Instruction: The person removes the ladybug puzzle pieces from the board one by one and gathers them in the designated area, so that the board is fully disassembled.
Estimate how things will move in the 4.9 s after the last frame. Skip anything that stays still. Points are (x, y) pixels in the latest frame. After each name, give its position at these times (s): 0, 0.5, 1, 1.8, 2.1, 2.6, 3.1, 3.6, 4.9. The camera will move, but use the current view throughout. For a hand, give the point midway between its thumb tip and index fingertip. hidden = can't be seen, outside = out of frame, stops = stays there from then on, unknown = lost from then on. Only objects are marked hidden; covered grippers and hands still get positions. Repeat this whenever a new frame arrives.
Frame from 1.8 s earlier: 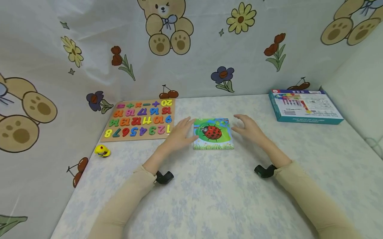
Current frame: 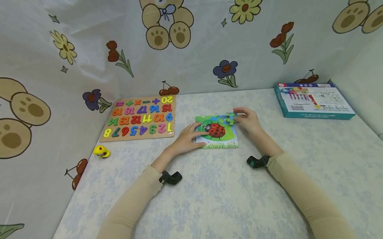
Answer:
blue and green corner puzzle piece: (227, 119) (267, 120) (270, 122) stops
blue, green and red edge puzzle piece: (215, 120) (215, 120) (215, 120) (215, 120) (215, 120) (215, 120) (215, 119) (248, 117) (249, 122)
right hand: (237, 114) (273, 114) (274, 114) (222, 122) (222, 120) (223, 118) (225, 115) (258, 113) (247, 112)

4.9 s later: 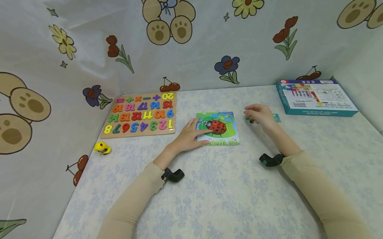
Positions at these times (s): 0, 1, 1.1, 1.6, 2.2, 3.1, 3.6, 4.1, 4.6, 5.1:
green corner puzzle piece: (203, 118) (202, 117) (202, 117) (240, 115) (237, 117) hidden hidden hidden (237, 117) (237, 117)
right hand: (248, 109) (209, 115) (211, 114) (245, 109) (243, 114) (230, 124) (229, 124) (231, 120) (228, 125) (228, 125)

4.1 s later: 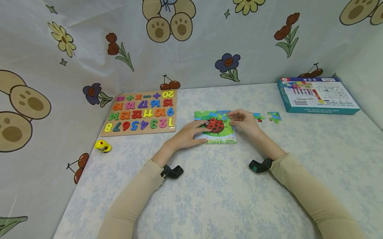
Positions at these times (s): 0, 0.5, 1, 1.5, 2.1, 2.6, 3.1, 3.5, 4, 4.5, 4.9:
red and light green edge puzzle piece: (227, 125) (226, 125) (227, 124) (240, 117) (280, 132) stops
red black-spotted puzzle piece: (215, 126) (215, 126) (215, 126) (215, 126) (215, 126) (215, 126) (215, 126) (220, 122) (261, 129) (261, 131) (261, 133)
right hand: (232, 118) (228, 124) (229, 123) (248, 115) (287, 126) (232, 124) (218, 124) (226, 118) (265, 123) (239, 121) (210, 125)

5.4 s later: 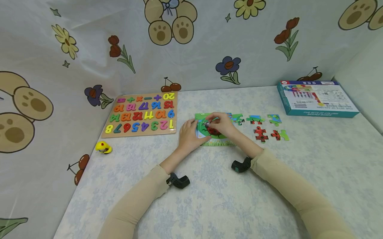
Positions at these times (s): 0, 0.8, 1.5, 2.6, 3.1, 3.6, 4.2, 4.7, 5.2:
green ladybug-head puzzle piece: (205, 127) (230, 123) hidden (246, 133) stops
green and white corner puzzle piece: (229, 143) (229, 143) (230, 140) (276, 144) (287, 154) stops
grass-patterned edge puzzle piece: (217, 142) (217, 142) (217, 142) (217, 142) (217, 142) (216, 141) (231, 141) (268, 153) (268, 152)
left hand: (207, 128) (208, 128) (218, 139) (216, 138) (211, 136) (209, 136) (209, 134) (206, 128) unknown
right hand: (209, 122) (236, 120) (235, 134) (281, 137) (274, 139) (223, 137) (238, 132) (269, 139) unknown

